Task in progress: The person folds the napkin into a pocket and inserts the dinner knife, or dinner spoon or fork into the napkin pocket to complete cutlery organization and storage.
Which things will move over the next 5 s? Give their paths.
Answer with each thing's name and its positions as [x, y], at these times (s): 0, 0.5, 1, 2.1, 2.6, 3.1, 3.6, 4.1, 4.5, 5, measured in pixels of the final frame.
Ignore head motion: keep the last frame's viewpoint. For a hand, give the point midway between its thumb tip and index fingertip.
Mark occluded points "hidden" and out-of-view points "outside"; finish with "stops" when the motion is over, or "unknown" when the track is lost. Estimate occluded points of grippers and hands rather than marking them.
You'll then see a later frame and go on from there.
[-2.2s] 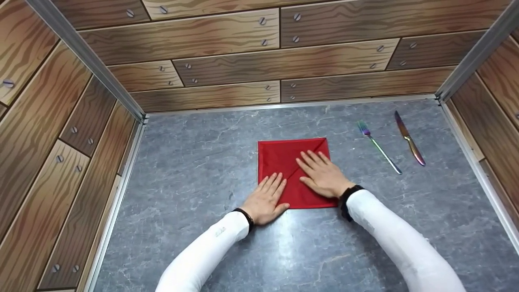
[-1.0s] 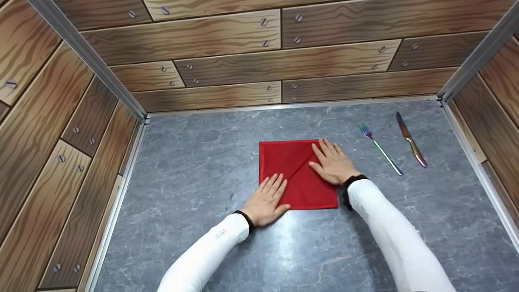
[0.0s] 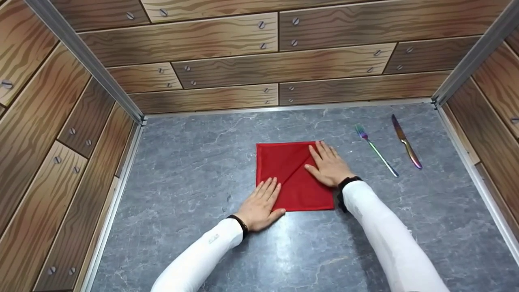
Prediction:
red cloth napkin: [293, 175] [293, 175] [293, 175] [293, 175] [293, 175] [293, 175] [293, 175] [296, 176] [306, 180] [310, 181]

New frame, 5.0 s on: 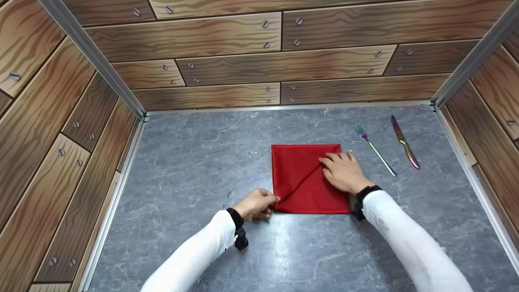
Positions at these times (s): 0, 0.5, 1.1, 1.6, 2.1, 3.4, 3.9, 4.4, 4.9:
red cloth napkin: [310, 178] [311, 180] [316, 178] [316, 178] [316, 179] [244, 176] [271, 184] [284, 186] [287, 185]
left hand: [286, 203] [291, 204] [296, 208] [297, 208] [296, 210] [270, 198] [309, 219] [327, 222] [332, 222]
right hand: [328, 167] [283, 160] [277, 164] [278, 161] [282, 160] [278, 144] [310, 158] [322, 158] [326, 158]

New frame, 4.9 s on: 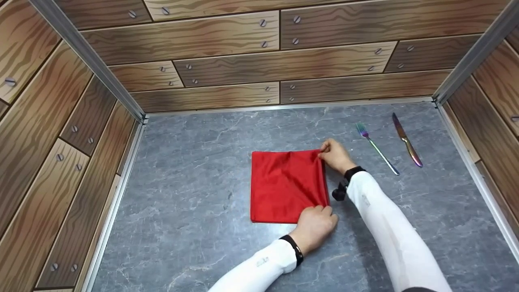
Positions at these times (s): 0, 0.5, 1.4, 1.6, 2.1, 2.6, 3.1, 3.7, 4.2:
left hand: [335, 222] [295, 180] [276, 172] [276, 172] unknown
right hand: [327, 157] [318, 160] [312, 170] [312, 170] unknown

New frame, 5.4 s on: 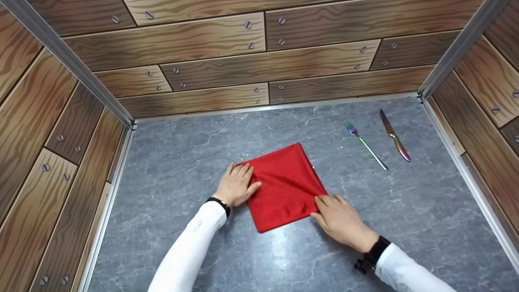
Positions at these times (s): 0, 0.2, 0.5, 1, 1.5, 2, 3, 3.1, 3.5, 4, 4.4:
red cloth napkin: [281, 186] [283, 186] [282, 187] [287, 183] [285, 181] [284, 179] [284, 176] [283, 173] [283, 170] stops
left hand: [265, 179] [262, 185] [261, 197] [268, 217] [269, 220] [264, 216] [260, 203] [259, 200] [258, 191] [257, 175] [261, 176]
right hand: [319, 208] [321, 198] [321, 185] [316, 168] [309, 161] [307, 178] [320, 207] [319, 205] [320, 195] [323, 181] [323, 178]

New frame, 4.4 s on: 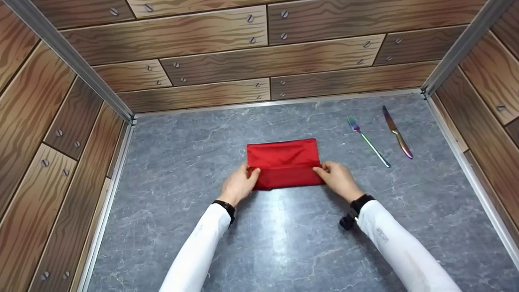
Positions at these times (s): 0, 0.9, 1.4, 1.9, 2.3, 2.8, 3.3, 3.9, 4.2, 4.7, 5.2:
left hand: [262, 172] [259, 175] [258, 175] [258, 175] [281, 176] [283, 179] stops
right hand: [324, 175] [323, 173] [322, 173] [322, 173] [322, 172] [322, 172] [319, 167] [293, 192] [301, 189] unknown

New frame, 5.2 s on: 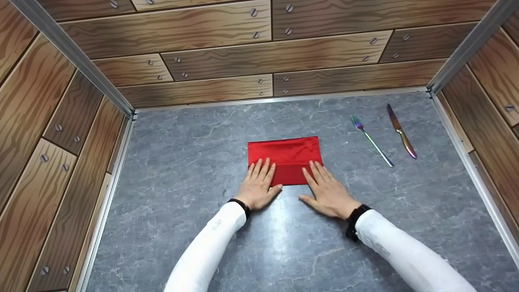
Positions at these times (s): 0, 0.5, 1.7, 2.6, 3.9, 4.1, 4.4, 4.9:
red cloth napkin: [285, 162] [285, 162] [285, 163] [286, 162] [289, 172] stops
left hand: [285, 178] [285, 177] [256, 159] [259, 162] [260, 173] [263, 175] [267, 182] [266, 182]
right hand: [308, 185] [308, 185] [325, 155] [323, 162] [331, 169] [330, 172] [330, 169] [328, 165]

